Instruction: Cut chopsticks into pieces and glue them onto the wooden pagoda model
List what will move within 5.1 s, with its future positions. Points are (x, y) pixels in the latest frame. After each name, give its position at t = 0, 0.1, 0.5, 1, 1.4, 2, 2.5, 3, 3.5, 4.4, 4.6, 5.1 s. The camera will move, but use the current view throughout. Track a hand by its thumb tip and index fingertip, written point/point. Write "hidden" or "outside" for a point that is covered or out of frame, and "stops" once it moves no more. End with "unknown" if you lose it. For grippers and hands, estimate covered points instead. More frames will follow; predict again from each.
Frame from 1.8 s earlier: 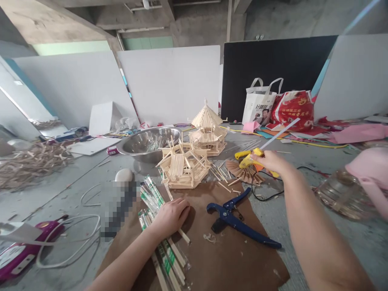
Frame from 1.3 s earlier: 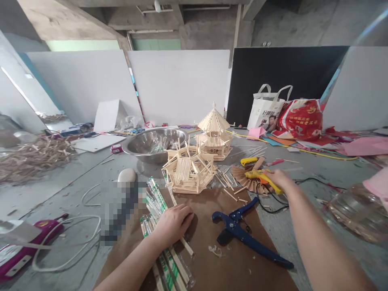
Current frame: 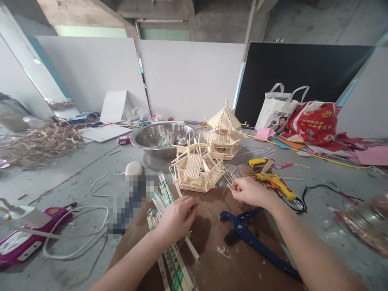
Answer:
short chopstick piece: (229, 185) (229, 187) (226, 192) (218, 187) (206, 182) (201, 177) (200, 174) stops
left hand: (198, 207)/(201, 209) (202, 206)/(206, 206) (224, 203)/(223, 211) (218, 193)/(214, 207) (205, 183)/(201, 193) (201, 180)/(199, 188) (201, 179)/(198, 187) (199, 178)/(200, 186) (199, 178)/(203, 186) (201, 179)/(198, 190) (201, 180)/(198, 190) (201, 182)/(199, 189)
right hand: (236, 194)/(235, 197) (232, 195)/(232, 197) (225, 192)/(228, 195) (222, 191)/(220, 193) (223, 187)/(222, 191) (211, 165)/(211, 165) (206, 165)/(205, 165) (205, 166)/(200, 163) (205, 166)/(201, 163) (206, 166)/(203, 164) stops

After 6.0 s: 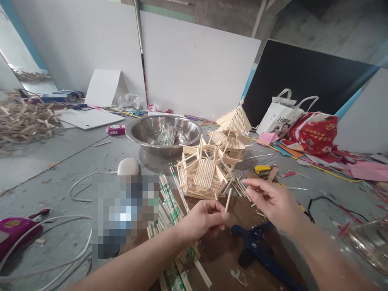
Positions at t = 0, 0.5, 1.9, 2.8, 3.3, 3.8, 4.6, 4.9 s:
blue pipe cutter: (253, 244) (253, 244) (255, 252) (271, 223) (276, 217) (282, 210) (290, 221) (302, 221)
short chopstick piece: (228, 201) (244, 231) (244, 212) (231, 207) (238, 214) (242, 221) (245, 219) (240, 216)
left hand: (231, 215)/(224, 219) (237, 243)/(233, 248) (253, 225)/(250, 226) (235, 216)/(229, 221) (240, 224)/(236, 228) (244, 226)/(241, 239) (245, 229)/(242, 237) (241, 226)/(238, 234)
right hand: (248, 193)/(240, 185) (252, 231)/(248, 231) (257, 243)/(249, 233) (270, 240)/(261, 213) unknown

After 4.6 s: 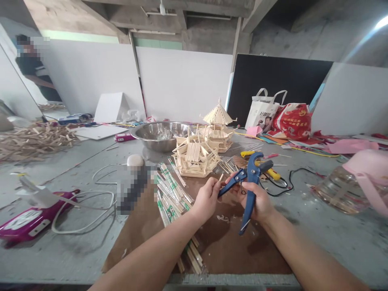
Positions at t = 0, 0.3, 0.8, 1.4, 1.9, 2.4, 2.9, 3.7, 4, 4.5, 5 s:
blue pipe cutter: (252, 173) (259, 171) (223, 176) (237, 173) (240, 181) (233, 185) stops
short chopstick piece: (221, 178) (218, 177) (232, 204) (228, 192) (223, 179) (223, 183) stops
left hand: (220, 183)/(220, 192) (218, 182)/(218, 191) (228, 205)/(224, 207) (223, 196)/(222, 198) (218, 184)/(221, 186) (218, 187)/(221, 187) (216, 187)/(223, 183) (218, 187)/(223, 184) (218, 187)/(224, 186) (219, 187)/(220, 192) (221, 187)/(221, 192)
right hand: (243, 184)/(236, 175) (248, 179)/(244, 174) (221, 186)/(230, 186) (233, 183)/(231, 169) (237, 188)/(236, 174) (233, 193)/(231, 179) (234, 193)/(230, 180) (234, 192)/(231, 179) (234, 192)/(232, 180) stops

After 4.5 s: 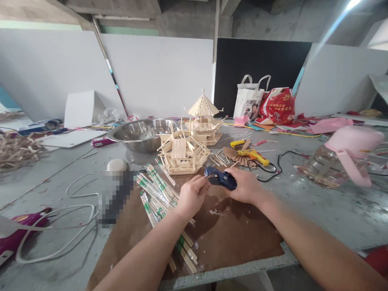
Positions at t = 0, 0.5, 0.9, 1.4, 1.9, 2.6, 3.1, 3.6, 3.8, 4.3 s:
short chopstick piece: (210, 178) (210, 180) (212, 181) (213, 182) (214, 182) (193, 161) stops
left hand: (209, 183)/(211, 188) (210, 183)/(211, 187) (212, 185)/(213, 189) (213, 186)/(214, 191) (213, 186)/(216, 188) (197, 167)/(196, 171) (190, 157)/(190, 163) stops
right hand: (226, 187)/(223, 176) (227, 185)/(221, 175) (219, 187)/(223, 176) (224, 178)/(226, 181) (224, 176)/(230, 183) (224, 175)/(228, 178) (223, 178)/(227, 180) (222, 180)/(227, 182) stops

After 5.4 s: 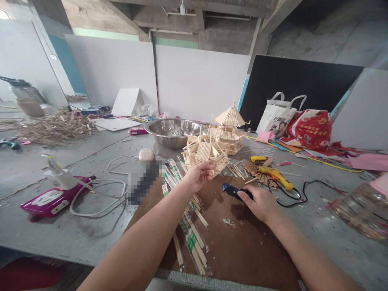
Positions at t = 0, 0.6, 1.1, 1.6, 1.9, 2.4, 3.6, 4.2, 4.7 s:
blue pipe cutter: (235, 192) (247, 189) (245, 187) (245, 187) (245, 188) (245, 188) (242, 190) stops
short chopstick piece: (216, 163) (228, 186) (233, 188) (223, 170) (220, 166) (217, 162) stops
left hand: (210, 162)/(212, 163) (227, 192)/(222, 194) (230, 196)/(239, 197) (223, 173)/(220, 175) (218, 166)/(217, 169) (215, 163)/(215, 168) (214, 161)/(209, 167) stops
right hand: (239, 192)/(242, 194) (240, 197)/(243, 186) (240, 193)/(243, 183) (241, 194)/(244, 183) (240, 195)/(244, 184) (240, 195)/(244, 184) (239, 197)/(242, 186) stops

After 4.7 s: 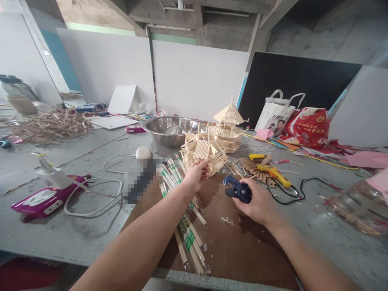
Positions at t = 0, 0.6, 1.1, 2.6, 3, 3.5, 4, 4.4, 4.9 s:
yellow hot glue gun: (274, 173) (274, 173) (274, 173) (271, 173) (283, 157) (252, 134) (219, 143) (215, 145) (214, 144)
blue pipe cutter: (239, 190) (236, 191) (233, 195) (233, 201) stops
short chopstick piece: (212, 160) (212, 160) (212, 160) (204, 156) (202, 156) (202, 156) stops
left hand: (210, 159)/(207, 164) (209, 160)/(206, 163) (209, 159)/(207, 163) (203, 156)/(204, 162) (201, 155)/(200, 162) stops
right hand: (237, 197)/(239, 186) (236, 198)/(237, 187) (230, 205)/(233, 191) (270, 167)/(271, 164) (282, 157)/(280, 160) (248, 148)/(249, 143) (222, 152)/(226, 147) (218, 152)/(224, 150) (219, 152)/(224, 150)

